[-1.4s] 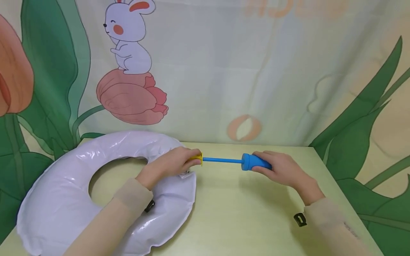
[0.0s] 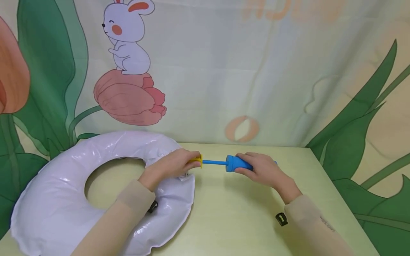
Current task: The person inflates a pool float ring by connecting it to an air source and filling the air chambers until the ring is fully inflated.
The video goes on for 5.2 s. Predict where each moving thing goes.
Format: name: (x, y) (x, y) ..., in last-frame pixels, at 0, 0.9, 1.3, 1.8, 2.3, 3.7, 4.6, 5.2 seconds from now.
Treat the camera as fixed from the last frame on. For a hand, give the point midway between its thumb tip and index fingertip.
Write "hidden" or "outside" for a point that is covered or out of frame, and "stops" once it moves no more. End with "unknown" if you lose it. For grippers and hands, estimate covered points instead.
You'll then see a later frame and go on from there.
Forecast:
blue and yellow hand pump: (239, 164) (256, 166) (235, 164) (234, 168) (253, 168) (244, 163) (253, 166) (225, 164)
right hand: (229, 160) (243, 162) (224, 160) (224, 164) (242, 162) (233, 159) (240, 161) (217, 159)

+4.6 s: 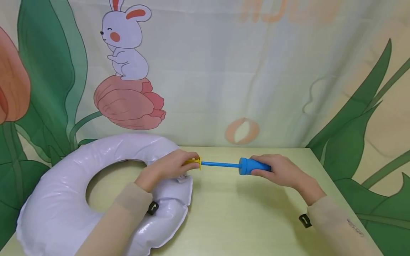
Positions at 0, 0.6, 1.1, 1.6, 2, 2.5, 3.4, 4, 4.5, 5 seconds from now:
white inflatable pool ring: (69, 196) (72, 194) (66, 194) (67, 196) (72, 194) (63, 196) (71, 194) (64, 195) (77, 193) (65, 195)
blue and yellow hand pump: (252, 167) (224, 166) (241, 166) (238, 167) (222, 166) (255, 167) (231, 165) (246, 164) (226, 165) (256, 170)
left hand: (196, 162) (199, 162) (194, 161) (196, 162) (201, 162) (194, 161) (199, 162) (195, 160) (204, 164) (195, 163)
right hand: (240, 163) (216, 161) (231, 162) (228, 162) (214, 162) (241, 163) (223, 162) (235, 160) (217, 162) (242, 165)

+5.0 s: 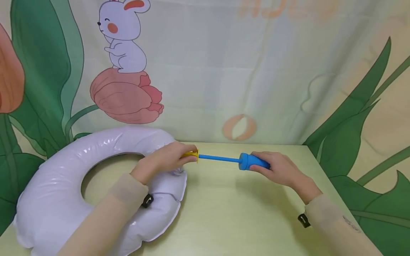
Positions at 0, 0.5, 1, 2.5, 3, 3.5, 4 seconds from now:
blue and yellow hand pump: (252, 163) (227, 159) (237, 161) (253, 166) (226, 164) (249, 165) (244, 162)
left hand: (194, 156) (200, 158) (196, 157) (196, 161) (203, 162) (199, 162) (196, 161)
right hand: (240, 158) (218, 156) (227, 156) (240, 161) (217, 160) (238, 161) (232, 159)

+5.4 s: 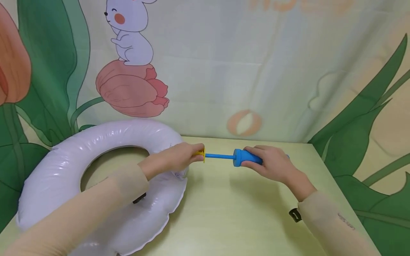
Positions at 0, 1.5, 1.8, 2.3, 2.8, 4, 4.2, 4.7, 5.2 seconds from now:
white inflatable pool ring: (64, 183) (63, 183) (66, 182) (72, 179) (65, 182) (66, 183) (73, 183) (72, 181) (64, 184)
blue and yellow hand pump: (247, 159) (250, 163) (241, 157) (229, 156) (241, 159) (233, 155) (229, 155) (242, 158) (256, 156)
right hand: (235, 155) (239, 157) (229, 154) (217, 152) (228, 154) (220, 152) (216, 152) (230, 154) (242, 152)

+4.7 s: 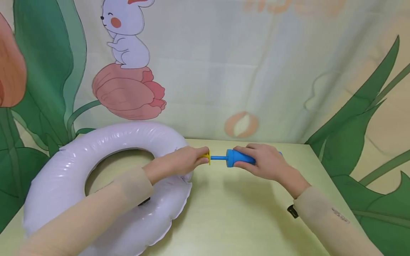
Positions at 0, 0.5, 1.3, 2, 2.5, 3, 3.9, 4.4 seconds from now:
white inflatable pool ring: (69, 184) (60, 187) (68, 184) (62, 185) (61, 188) (69, 188) (73, 187) (74, 187)
blue and yellow hand pump: (240, 159) (254, 156) (225, 157) (252, 159) (249, 157) (235, 162) stops
left hand: (203, 157) (196, 156) (203, 157) (197, 158) (196, 157) (204, 161) (200, 160) (183, 162)
right hand: (227, 155) (239, 152) (213, 153) (238, 155) (236, 153) (222, 158) (219, 160) (220, 160)

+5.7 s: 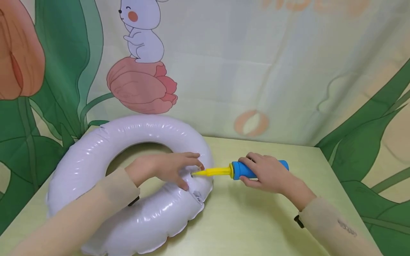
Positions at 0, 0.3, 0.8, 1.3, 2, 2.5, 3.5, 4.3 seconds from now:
blue and yellow hand pump: (245, 170) (244, 174) (242, 175) (244, 171) (248, 162) (267, 163) (284, 170) (283, 187)
left hand: (192, 172) (193, 168) (192, 168) (191, 171) (188, 170) (187, 168) (198, 162) (198, 161)
right hand: (231, 165) (226, 169) (222, 170) (220, 169) (228, 160) (246, 153) (266, 148) (257, 157)

